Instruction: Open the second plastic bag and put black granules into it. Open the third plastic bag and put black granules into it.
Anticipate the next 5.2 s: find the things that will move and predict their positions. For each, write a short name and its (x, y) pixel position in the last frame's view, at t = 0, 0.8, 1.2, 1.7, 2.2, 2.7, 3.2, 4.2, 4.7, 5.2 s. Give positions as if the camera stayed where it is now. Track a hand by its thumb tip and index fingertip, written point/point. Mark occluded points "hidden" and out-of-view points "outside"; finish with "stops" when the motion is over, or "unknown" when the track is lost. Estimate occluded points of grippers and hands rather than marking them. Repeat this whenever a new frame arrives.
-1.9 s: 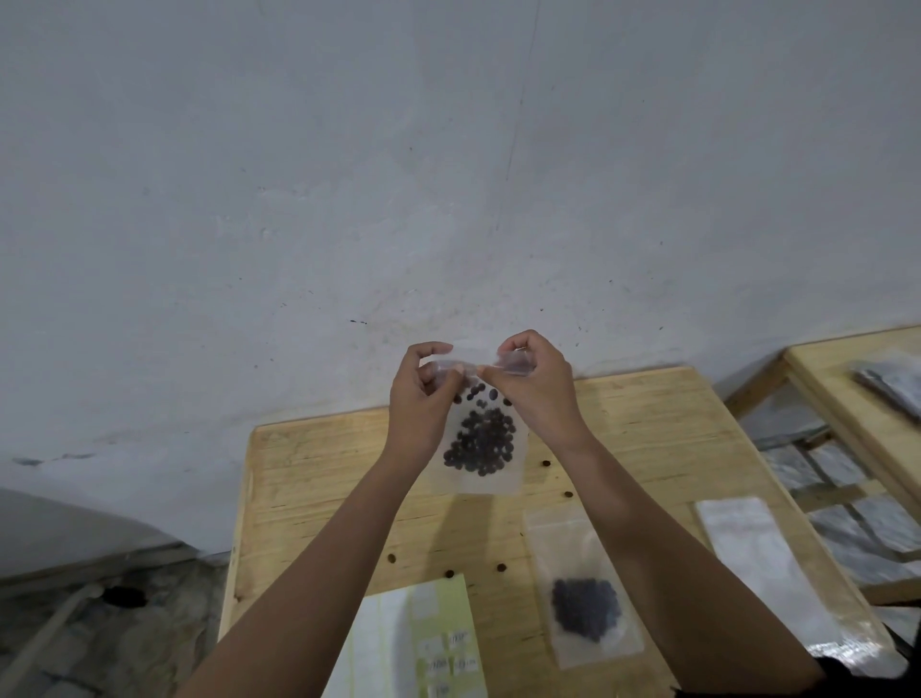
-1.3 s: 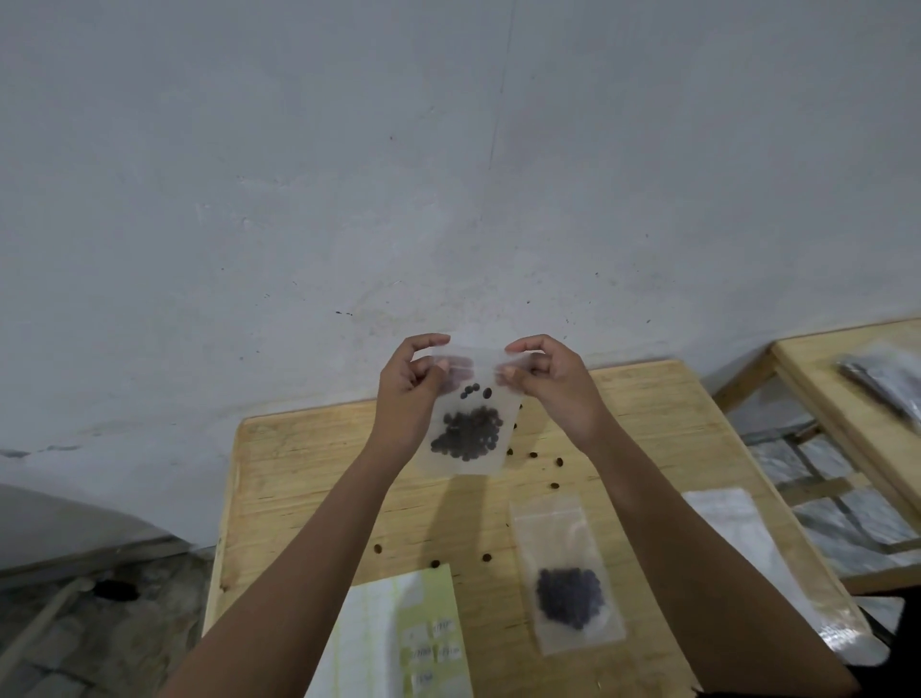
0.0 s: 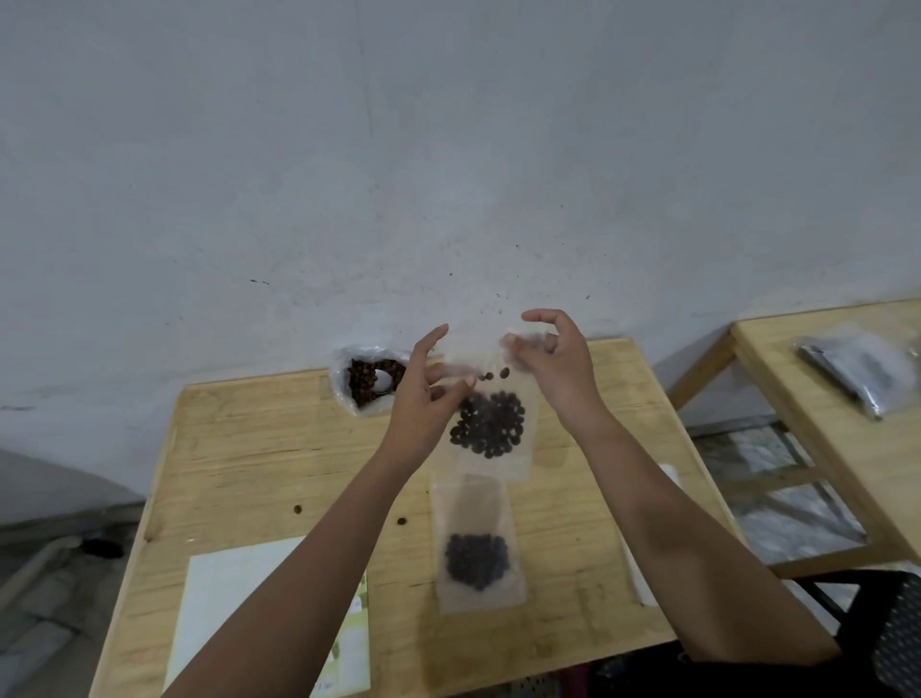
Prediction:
translucent zip bag with black granules: (488, 406) (476, 522) (478, 531) stops
translucent zip bag: (661, 519) (661, 519) (661, 519) (661, 519) (664, 522) (671, 533) (679, 533) (600, 439) (385, 355) (347, 354)
left hand: (470, 377)/(451, 327) (456, 508)/(429, 458) (465, 518)/(429, 472) (546, 473)/(529, 437) (643, 532)/(613, 473) (637, 525)/(614, 475) (643, 525)/(617, 475) (553, 389)/(558, 380) (372, 326)/(383, 300) (376, 343)/(369, 302)
right hand: (508, 333)/(522, 316) (485, 505)/(507, 466) (474, 521)/(502, 478) (594, 481)/(605, 460) (668, 527)/(687, 496) (683, 516)/(700, 516) (697, 510)/(701, 511) (600, 388)/(600, 384) (390, 310)/(389, 307) (354, 309)/(362, 304)

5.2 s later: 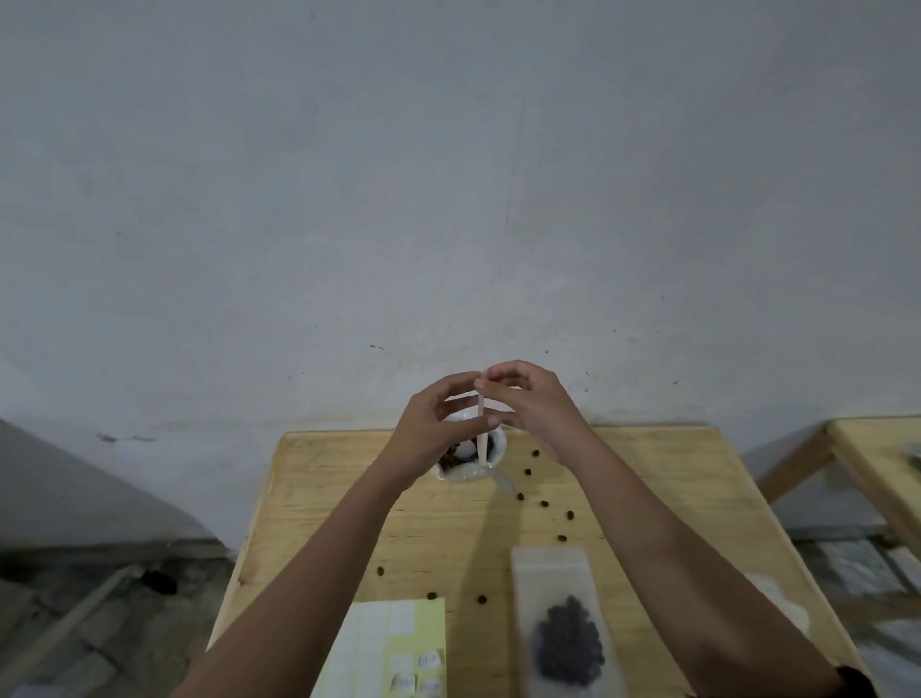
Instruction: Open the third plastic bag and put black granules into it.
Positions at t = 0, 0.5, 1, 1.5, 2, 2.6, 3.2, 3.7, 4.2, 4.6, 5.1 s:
translucent zip bag: (482, 427) (496, 434) (483, 442) (447, 453) (446, 444) (440, 432) (405, 490) (398, 498) (401, 496) (398, 486) (400, 487)
metal spoon: (489, 469) (489, 469) (489, 469) (489, 469) (489, 469) (489, 469) (489, 469) (480, 446) (486, 426) (483, 449) (501, 453)
left hand: (497, 417)/(488, 377) (494, 410)/(502, 381) (460, 420)/(477, 414) (416, 429)/(439, 411) (465, 498)/(439, 372) (462, 456)/(436, 380) (431, 500)/(420, 433) (442, 497)/(430, 437) (450, 484)/(436, 430) (451, 496)/(435, 429) (455, 508)/(432, 430)
right hand: (476, 382)/(480, 378) (493, 384)/(494, 388) (482, 413)/(475, 406) (467, 434)/(452, 429) (447, 409)/(437, 407) (433, 436)/(436, 411) (497, 452)/(503, 447) (494, 451)/(493, 452) (507, 422)/(499, 418) (502, 447)/(495, 446) (537, 448)/(525, 444)

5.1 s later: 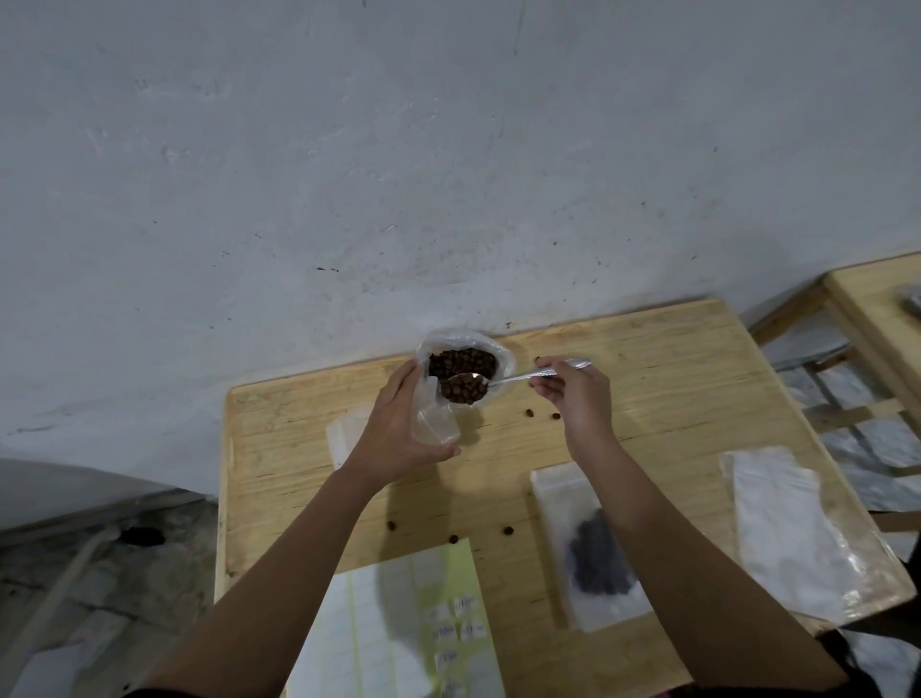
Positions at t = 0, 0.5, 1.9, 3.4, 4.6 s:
translucent zip bag: (393, 432) (395, 436) (394, 437) (386, 436) (507, 379)
metal spoon: (511, 379) (518, 371) (514, 377) (486, 388) hidden
left hand: (468, 452)/(420, 361) (463, 451)/(422, 361) (465, 452)/(420, 360) (452, 451)/(415, 370) (473, 321)/(458, 288)
right hand: (552, 365)/(539, 364) (543, 362)/(532, 358) (543, 373)/(532, 368) (521, 391)/(509, 385) (546, 304)/(542, 290)

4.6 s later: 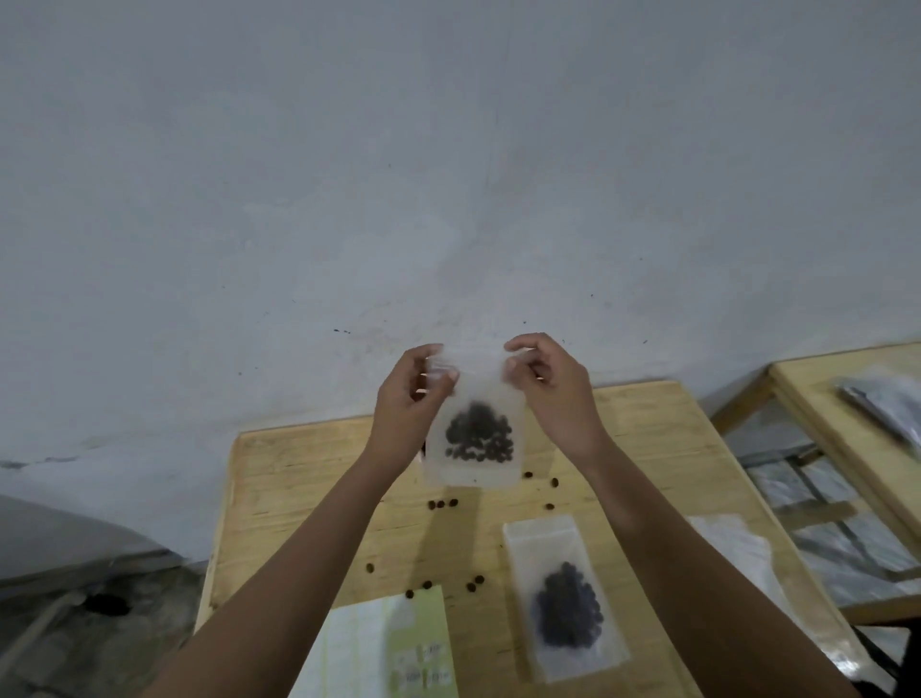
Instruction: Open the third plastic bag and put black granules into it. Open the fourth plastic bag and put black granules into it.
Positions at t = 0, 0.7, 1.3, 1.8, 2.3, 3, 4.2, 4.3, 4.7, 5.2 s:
translucent zip bag: (476, 419) (530, 418) (578, 435) (570, 441) (581, 445) (579, 463) (567, 596) stops
translucent zip bag: (745, 556) (745, 556) (745, 556) (745, 556) (745, 556) (745, 556) (745, 556) (745, 556) (745, 556) (772, 597)
left hand: (452, 372)/(442, 346) (514, 359)/(508, 338) (559, 384)/(548, 368) (540, 378)/(548, 361) (567, 393)/(562, 374) (553, 428)/(531, 377) (552, 575)/(519, 531) (561, 552)/(534, 513) (703, 575)/(681, 530) (735, 603)/(701, 551)
right hand: (508, 360)/(505, 350) (546, 363)/(561, 336) (569, 376)/(592, 361) (583, 385)/(591, 371) (570, 387)/(595, 378) (603, 395)/(618, 377) (572, 593)/(581, 548) (594, 564)/(600, 535) (763, 586)/(766, 558) (770, 603)/(774, 572)

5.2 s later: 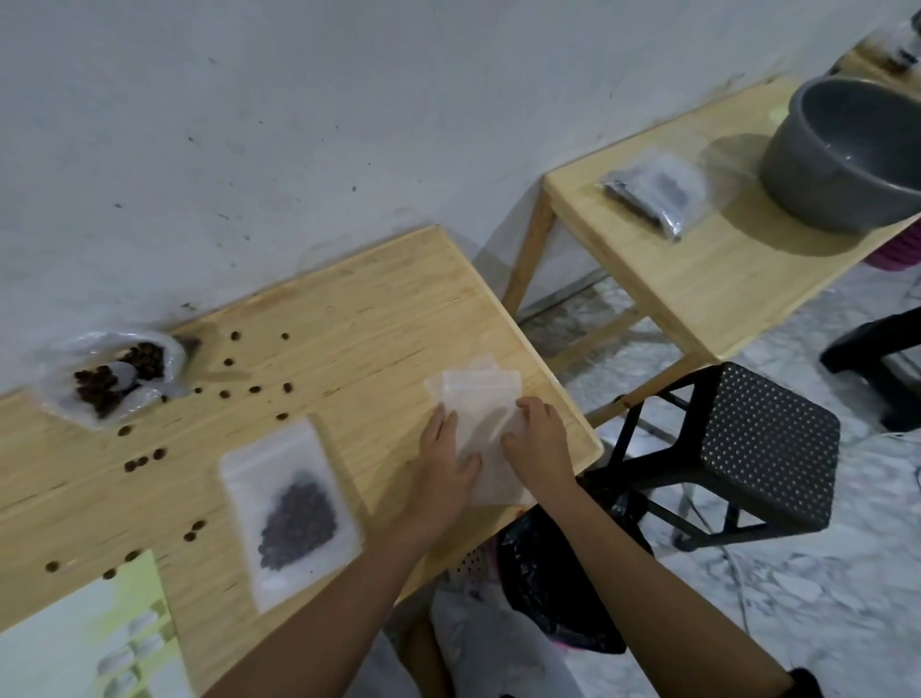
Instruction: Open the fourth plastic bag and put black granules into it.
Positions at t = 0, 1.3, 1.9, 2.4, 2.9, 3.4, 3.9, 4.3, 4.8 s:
translucent zip bag: (484, 436) outside outside outside outside outside outside outside outside
left hand: (474, 446)/(447, 406) outside/(12, 313) outside outside outside outside outside outside outside
right hand: (508, 434)/(517, 401) (131, 292)/(103, 284) outside outside outside outside (55, 362)/(2, 381) outside outside

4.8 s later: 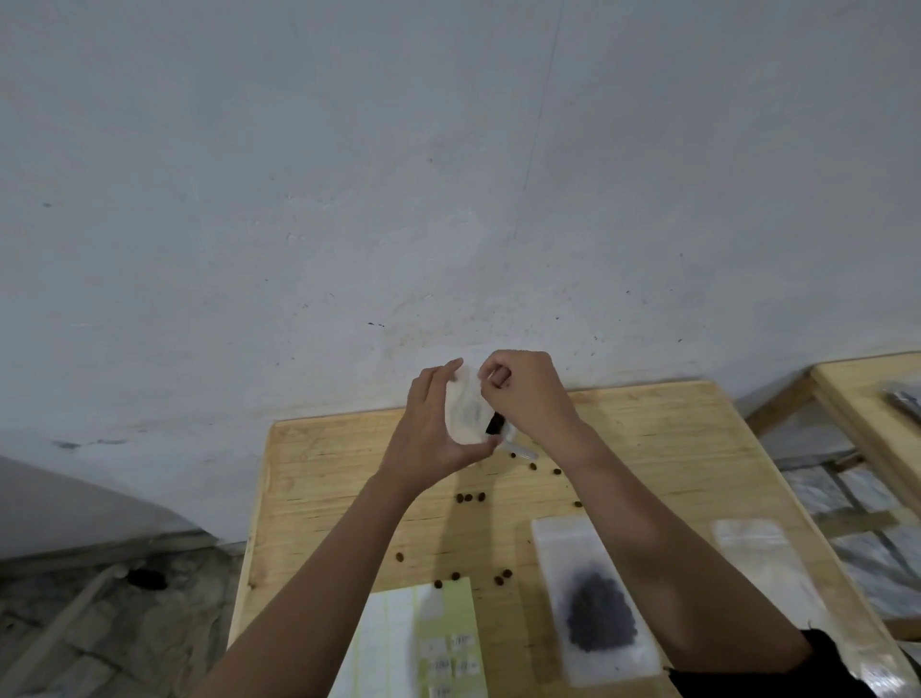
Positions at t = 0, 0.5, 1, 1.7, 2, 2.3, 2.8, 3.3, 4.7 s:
translucent zip bag: (466, 409) (459, 420) (455, 426) (416, 473) (414, 467) (410, 465) (417, 457) (413, 461) (414, 465)
metal spoon: (515, 448) hidden hidden (486, 432) (486, 426) (492, 403) (502, 416) (522, 417) (521, 433)
left hand: (506, 440)/(461, 358) (502, 451)/(464, 371) (490, 452)/(471, 378) (461, 479)/(441, 408) (468, 470)/(446, 405) (465, 461)/(440, 405) (471, 465)/(443, 399) (471, 476)/(436, 397) (472, 484)/(436, 402)
right hand: (492, 384)/(479, 385) (451, 437)/(459, 422) (442, 437)/(456, 404) (513, 443)/(522, 429) (516, 437)/(518, 436) (518, 391)/(509, 395) (528, 418)/(519, 417) (557, 418)/(550, 414) (559, 435)/(553, 429)

